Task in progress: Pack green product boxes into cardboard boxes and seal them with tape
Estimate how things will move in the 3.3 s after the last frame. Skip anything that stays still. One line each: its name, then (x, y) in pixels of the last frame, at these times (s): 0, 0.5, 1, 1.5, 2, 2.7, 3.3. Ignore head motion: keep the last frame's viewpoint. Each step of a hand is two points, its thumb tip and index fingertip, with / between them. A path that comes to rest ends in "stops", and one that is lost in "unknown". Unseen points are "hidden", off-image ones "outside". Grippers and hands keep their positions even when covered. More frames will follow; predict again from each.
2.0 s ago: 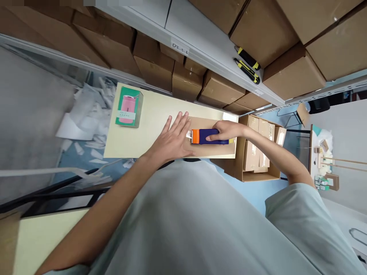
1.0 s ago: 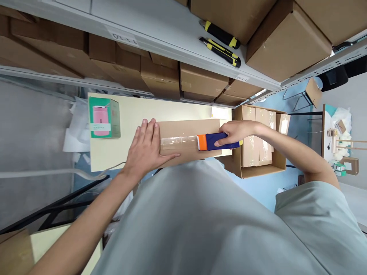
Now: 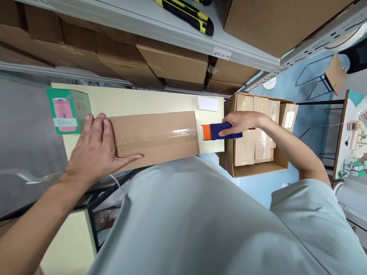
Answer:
long brown cardboard box: (154, 140) (154, 139) (152, 140) (131, 143) (131, 143) (138, 146) (155, 139)
orange and blue tape dispenser: (221, 131) (222, 132) (224, 131) (190, 95) outside outside outside
left hand: (141, 156)/(107, 115) (143, 156)/(110, 115) (139, 158)/(107, 116) (165, 136)/(153, 89) (60, 14)/outside (69, 150)/(38, 128) (115, 142)/(120, 134)
right hand: (218, 138)/(229, 134) (222, 138)/(226, 135) (217, 138)/(223, 138) (194, 112)/(204, 95) outside (160, 116)/(177, 85) (184, 134)/(191, 119)

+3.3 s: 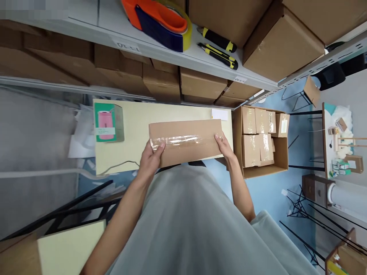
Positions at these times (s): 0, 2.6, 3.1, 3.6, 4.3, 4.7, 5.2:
long brown cardboard box: (186, 141) (173, 136) (168, 134) (151, 164) outside outside outside
right hand: (216, 134)/(215, 124) (208, 139)/(205, 146) (214, 131)/(216, 141) (204, 135)/(212, 143) outside outside outside

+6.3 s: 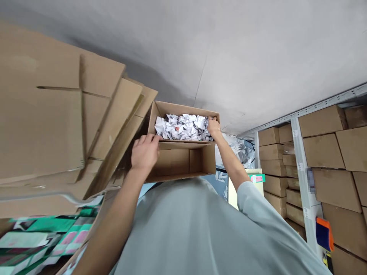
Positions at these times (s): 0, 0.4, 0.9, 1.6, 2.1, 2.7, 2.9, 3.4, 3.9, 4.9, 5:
long brown cardboard box: (181, 160) (181, 161) (180, 162) (180, 162) (177, 165) (180, 162) (179, 162) (180, 162) (174, 164) (183, 171) (194, 178)
crumpled white paper wad: (210, 121) (216, 128) (196, 156) (189, 151) stops
crumpled white paper wad: hidden hidden hidden (201, 121) (187, 156) (192, 165) stops
crumpled white paper wad: hidden hidden hidden hidden hidden hidden hidden (194, 123) (187, 148) (192, 169) (192, 169)
left hand: (157, 146)/(161, 140) (156, 150)/(162, 141) (156, 150)/(161, 141) (156, 151)/(161, 141) (157, 152)/(162, 141) (154, 151)/(161, 141) (154, 151)/(161, 141) (155, 152)/(161, 141) (144, 153)/(144, 137) (150, 178)/(148, 171) (162, 180)/(160, 173)
right hand: (211, 125)/(209, 118) (213, 132)/(215, 123) (198, 162)/(202, 147) (201, 123)/(199, 116) (184, 159)/(185, 147) (181, 131)/(180, 122) (184, 127)/(181, 116) (193, 128)/(187, 120) (181, 154)/(180, 139) (223, 182)/(222, 184) (233, 192)/(231, 194)

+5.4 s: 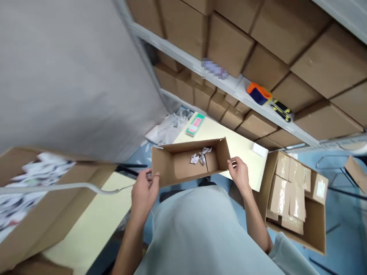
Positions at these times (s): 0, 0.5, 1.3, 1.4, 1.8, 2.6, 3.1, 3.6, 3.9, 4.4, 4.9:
long brown cardboard box: (191, 162) (230, 144) (226, 144) (226, 144) (226, 144) (226, 144) (226, 144) (226, 144) (229, 142) (217, 148) (119, 197)
green and pink product box: (196, 125) (196, 125) (196, 122) (196, 122) (205, 127) (229, 138) (228, 144) (66, 229) stops
left hand: (157, 172)/(153, 170) (208, 137)/(207, 135) (196, 132)/(187, 126) (196, 132)/(188, 126) unknown
right hand: (229, 160)/(229, 164) (254, 159)/(253, 163) (199, 112)/(199, 109) (198, 112)/(198, 109) (201, 112)/(201, 107) (244, 148)/(246, 134) (240, 153)/(241, 142) (251, 153)/(251, 154) (251, 152)/(250, 156) (246, 155)/(246, 161) (167, 174)/(174, 178)

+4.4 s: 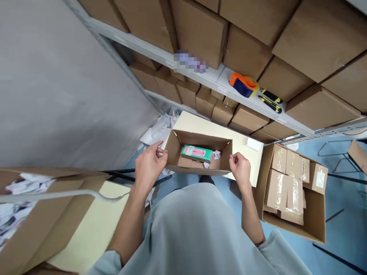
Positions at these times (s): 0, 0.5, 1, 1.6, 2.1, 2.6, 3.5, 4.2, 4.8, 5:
long brown cardboard box: (198, 153) (92, 217) outside outside (20, 267) outside outside outside outside outside
crumpled white paper wad: hidden hidden hidden hidden (73, 161) (99, 158) (135, 181) hidden hidden hidden
crumpled white paper wad: hidden hidden hidden hidden hidden hidden hidden (72, 205) (77, 185) (117, 185)
left hand: (165, 152)/(163, 143) (20, 271)/(26, 253) outside outside outside outside outside outside outside outside
right hand: (232, 157)/(232, 163) (141, 189)/(151, 191) (56, 224)/(74, 222) (33, 222)/(56, 212) outside outside outside outside outside outside

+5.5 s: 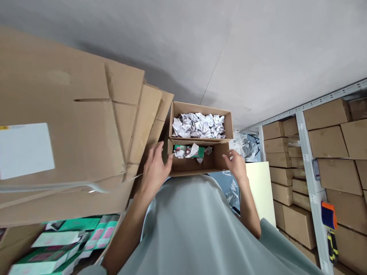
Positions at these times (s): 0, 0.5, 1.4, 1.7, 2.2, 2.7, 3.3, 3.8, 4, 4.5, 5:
long brown cardboard box: (198, 157) (200, 160) (293, 226) (294, 223) (293, 216) (295, 216) (289, 215) (286, 214) (284, 213) (281, 211) (291, 213)
left hand: (170, 154)/(164, 141) (171, 167)/(170, 166) (270, 201)/(267, 198) (276, 197)/(274, 195) (277, 196)/(275, 190) (274, 197)/(275, 194) (273, 211)/(268, 203) (272, 196)/(274, 187) (272, 195)/(272, 192) (271, 193)/(269, 186) (309, 205)/(312, 201)
right hand: (223, 156)/(225, 153) (232, 172)/(230, 176) (290, 250)/(283, 254) (286, 250)/(281, 251) (290, 242)/(286, 244) (297, 229)/(293, 228) (290, 221)/(286, 220) (283, 225)/(282, 223) (279, 226)/(280, 223) (278, 227)/(279, 226) (311, 218)/(314, 218)

